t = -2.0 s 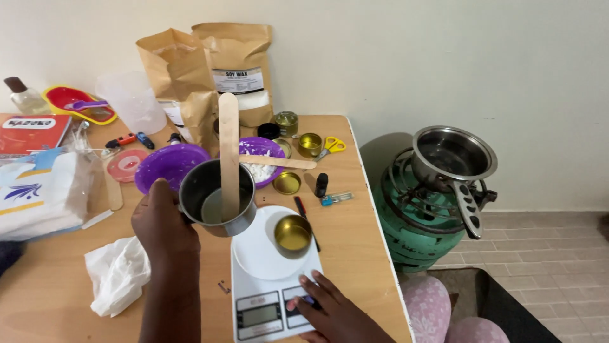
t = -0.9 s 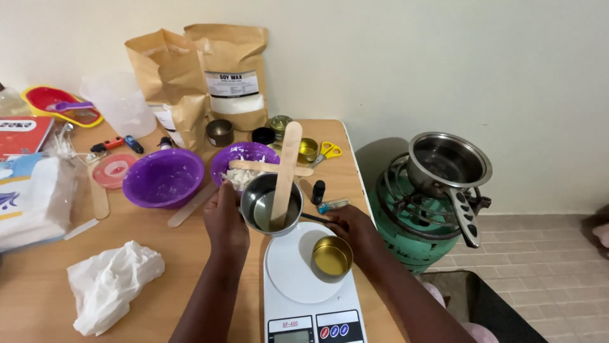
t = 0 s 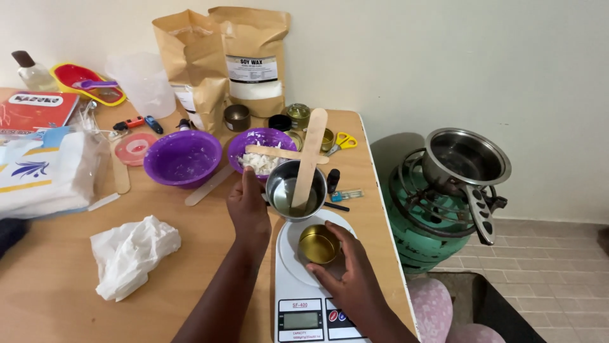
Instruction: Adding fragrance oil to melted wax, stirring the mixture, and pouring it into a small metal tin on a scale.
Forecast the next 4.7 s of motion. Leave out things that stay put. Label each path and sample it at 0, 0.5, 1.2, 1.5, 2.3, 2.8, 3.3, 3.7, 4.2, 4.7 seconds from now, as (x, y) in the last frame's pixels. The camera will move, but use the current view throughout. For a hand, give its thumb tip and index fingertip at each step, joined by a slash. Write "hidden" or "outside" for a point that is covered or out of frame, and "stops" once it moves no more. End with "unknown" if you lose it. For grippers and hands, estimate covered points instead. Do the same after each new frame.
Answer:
steel pouring cup: (296, 190) (295, 186) (288, 184) (286, 182) (299, 191) (301, 192) (304, 194) stops
wooden stirring stick: (309, 159) (307, 155) (300, 154) (298, 151) (319, 160) (342, 193) (359, 206) (364, 214) (365, 220) (367, 220)
small gold tin: (319, 245) (318, 244) (317, 235) (325, 232) stops
left hand: (249, 169)/(258, 195) (249, 167)/(254, 195) (241, 164)/(257, 185) (239, 164)/(251, 187) (254, 168)/(260, 195) (257, 171)/(270, 200) (262, 174)/(263, 210) (265, 175)/(267, 213) (270, 179)/(272, 216) (273, 181)/(272, 219)
right hand: (312, 266)/(329, 224) (313, 320)/(324, 312) (305, 255)/(338, 208) (316, 251)/(343, 211) (320, 145)/(341, 115) (359, 192)/(351, 185) (381, 221)/(374, 213) (389, 231)/(380, 221) (389, 235)/(383, 227) (390, 236)/(383, 226)

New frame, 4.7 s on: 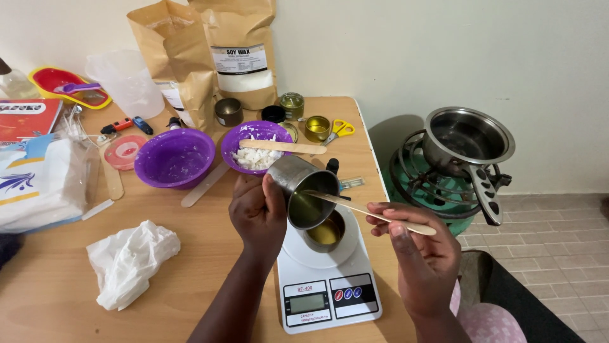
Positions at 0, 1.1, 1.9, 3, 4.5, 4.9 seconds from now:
steel pouring cup: (304, 191) (287, 181) (279, 178) (275, 177) (308, 193) (313, 196)
wooden stirring stick: (369, 212) (318, 201) (309, 196) (305, 192) (372, 219) (378, 224)
left hand: (267, 176)/(270, 217) (236, 173)/(233, 205) (229, 173)/(228, 202) (225, 175)/(225, 201) (261, 176)/(263, 214) (269, 180)/(270, 221)
right hand: (395, 228)/(386, 217) (365, 257)/(359, 256) (337, 310)/(339, 308) (377, 275)/(367, 269) (394, 246)/(391, 224) (396, 251)/(393, 227)

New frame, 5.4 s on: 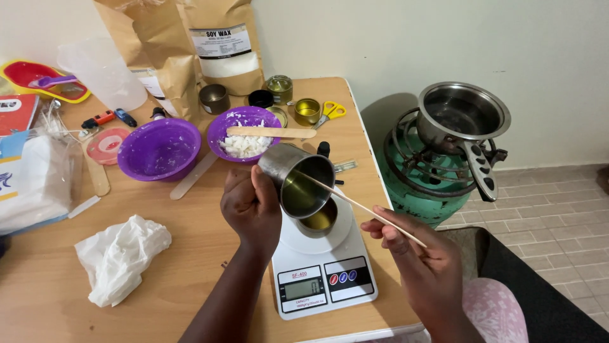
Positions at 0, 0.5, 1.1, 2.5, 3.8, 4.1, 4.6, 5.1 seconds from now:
steel pouring cup: (299, 180) (298, 179) (297, 178) (297, 177) (305, 173) (308, 172) (317, 179) (318, 182)
wooden stirring stick: (362, 208) (359, 208) (361, 210) (364, 212) (374, 214) (381, 216) (377, 227) (377, 244)
left hand: (256, 168)/(263, 210) (260, 169)/(267, 208) (262, 170)/(266, 210) (272, 174)/(272, 210) (299, 190)/(286, 218) (304, 194)/(288, 222) (315, 204)/(297, 228) (315, 210)/(298, 233)
right hand: (388, 234)/(378, 209) (386, 235)/(373, 210) (388, 235)/(374, 211) (386, 237)/(375, 211) (386, 235)/(376, 214) (393, 236)/(384, 216) (380, 245)/(372, 223) (383, 266)/(375, 245)

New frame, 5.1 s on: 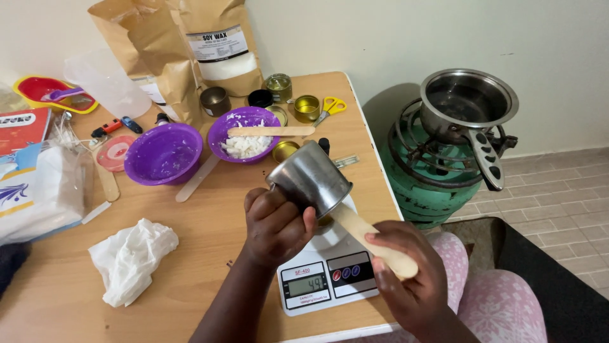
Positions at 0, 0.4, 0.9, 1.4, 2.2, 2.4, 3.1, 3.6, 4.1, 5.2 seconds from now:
wooden stirring stick: (371, 239) (380, 228) (387, 235) (392, 244) (385, 241) (371, 250) (377, 252) (376, 232) (380, 236) (384, 234)
left hand: (308, 207)/(293, 231) (312, 207)/(296, 231) (315, 207)/(298, 230) (315, 209)/(299, 231) (309, 206)/(291, 232) (309, 205)/(291, 232) (304, 202)/(288, 229) (312, 209)/(296, 233) (317, 216)/(302, 239) (318, 213)/(299, 237)
right hand: (377, 261)/(370, 240) (384, 250)/(378, 226) (393, 260)/(388, 236) (408, 267)/(399, 248) (397, 270)/(392, 247) (387, 282)/(378, 255) (394, 291)/(388, 265) (379, 256)/(374, 230) (384, 259)/(379, 235) (392, 257)/(387, 234)

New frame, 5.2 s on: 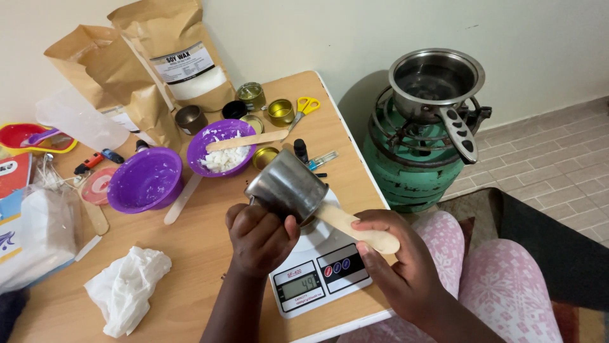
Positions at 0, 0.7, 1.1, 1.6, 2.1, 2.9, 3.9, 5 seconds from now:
right hand: (365, 248)/(358, 226) (378, 253)/(370, 233) (376, 257)/(366, 240) (372, 250)/(365, 230) (367, 252)/(360, 229) (368, 250)/(360, 228) (371, 245)/(363, 225) (372, 250)/(365, 227)

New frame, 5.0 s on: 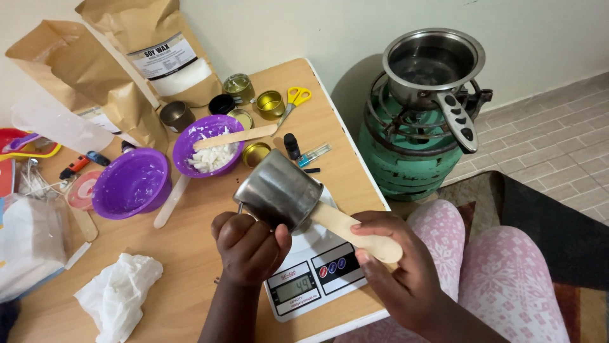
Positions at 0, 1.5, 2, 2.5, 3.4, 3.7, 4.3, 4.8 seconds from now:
steel pouring cup: (279, 191) (271, 189) (265, 185) (258, 187) (228, 180) (223, 179) (224, 179) (216, 181)
wooden stirring stick: (354, 232) (353, 239) (367, 238) (379, 227) (372, 231) (366, 231) (306, 182) (235, 158)
left hand: (279, 226)/(267, 251) (273, 221)/(264, 245) (266, 216)/(257, 244) (234, 199)/(243, 228) (190, 195)/(192, 210) (190, 195)/(188, 207) (186, 192)/(187, 208) (182, 188)/(181, 200)
right hand: (363, 255)/(355, 230) (372, 263)/(366, 246) (396, 266)/(388, 248) (426, 263)/(418, 242) (417, 267)/(405, 244) (411, 266)/(398, 245) (354, 196)/(333, 184) (270, 169)/(270, 148)

